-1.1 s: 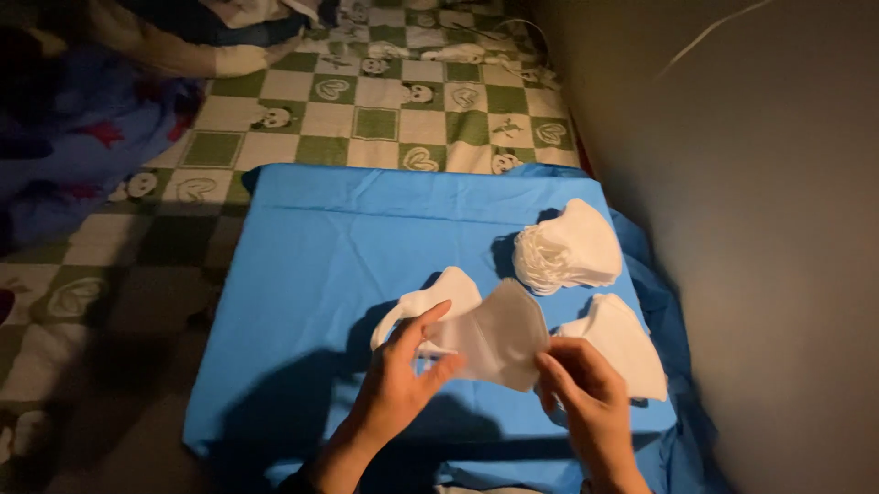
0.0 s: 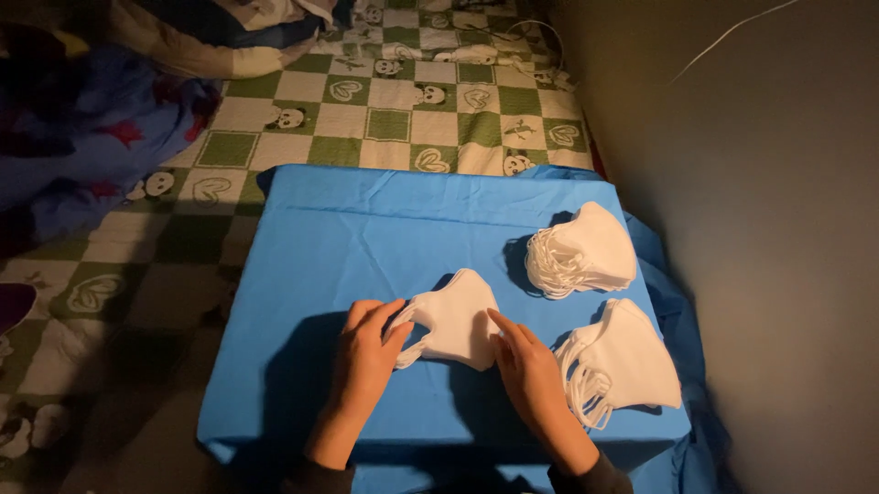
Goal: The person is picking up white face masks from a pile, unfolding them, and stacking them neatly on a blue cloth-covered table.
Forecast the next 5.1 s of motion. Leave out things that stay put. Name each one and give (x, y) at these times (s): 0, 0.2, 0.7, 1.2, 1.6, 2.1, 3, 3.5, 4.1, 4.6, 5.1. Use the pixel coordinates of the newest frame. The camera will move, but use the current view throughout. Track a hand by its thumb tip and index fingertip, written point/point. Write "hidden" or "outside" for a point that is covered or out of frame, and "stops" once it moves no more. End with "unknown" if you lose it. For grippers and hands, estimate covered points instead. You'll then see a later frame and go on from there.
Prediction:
white face mask: (455, 320) (477, 309) (477, 309) (477, 309) (477, 309) (477, 309) hidden hidden hidden hidden hidden
white face mask: (630, 357) (630, 357) (630, 357) (636, 350) (638, 355) (497, 321) (456, 320) stops
white face mask: hidden hidden hidden hidden hidden (631, 350) (631, 350) (631, 350) (631, 350) (636, 353) (538, 380)
left hand: (405, 327)/(399, 301) (393, 328)/(383, 300) (433, 388)/(435, 391) (407, 397)/(418, 424) (397, 394)/(423, 403) (439, 338)/(441, 309) (397, 326)/(401, 302) (446, 393)/(447, 371) (464, 408)/(464, 403) (463, 404)/(469, 402) (486, 400)/(486, 360)
right hand: (498, 342)/(492, 311) (539, 362)/(538, 327) (650, 375)/(677, 351) (649, 378)/(671, 360) (674, 386)/(673, 381) (547, 344)/(546, 312) (493, 336)/(486, 317) (615, 363)/(616, 337) (649, 381)/(664, 362) (660, 380)/(663, 375) (583, 389)/(585, 382)

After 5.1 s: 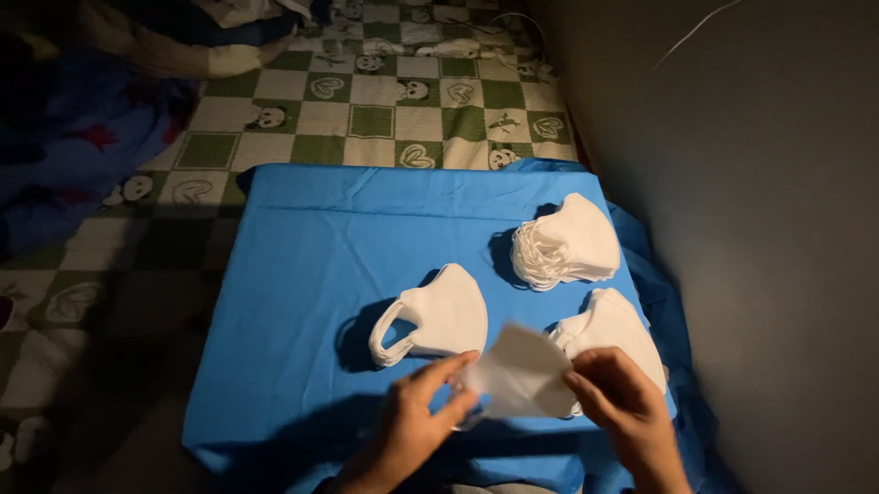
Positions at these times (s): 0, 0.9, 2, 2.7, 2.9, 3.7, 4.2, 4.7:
white face mask: (522, 373) (441, 317) (454, 312) (454, 312) (454, 312) (454, 312) hidden hidden
white face mask: (614, 336) (614, 336) (614, 336) (614, 336) (614, 342) (580, 371) (461, 310) (446, 313)
left hand: (474, 395)/(472, 356) (388, 321)/(394, 296) (451, 389)/(457, 380) (455, 393)/(459, 386) (455, 393)/(460, 387) (487, 393)/(466, 324) (389, 309)/(396, 286) (388, 314)/(392, 291)
right hand: (568, 380)/(571, 373) (488, 327)/(477, 306) (631, 364)/(662, 336) (626, 367)/(640, 347) (626, 366)/(647, 342) (629, 410)/(607, 401) (503, 328)/(508, 289) (486, 324)/(483, 296)

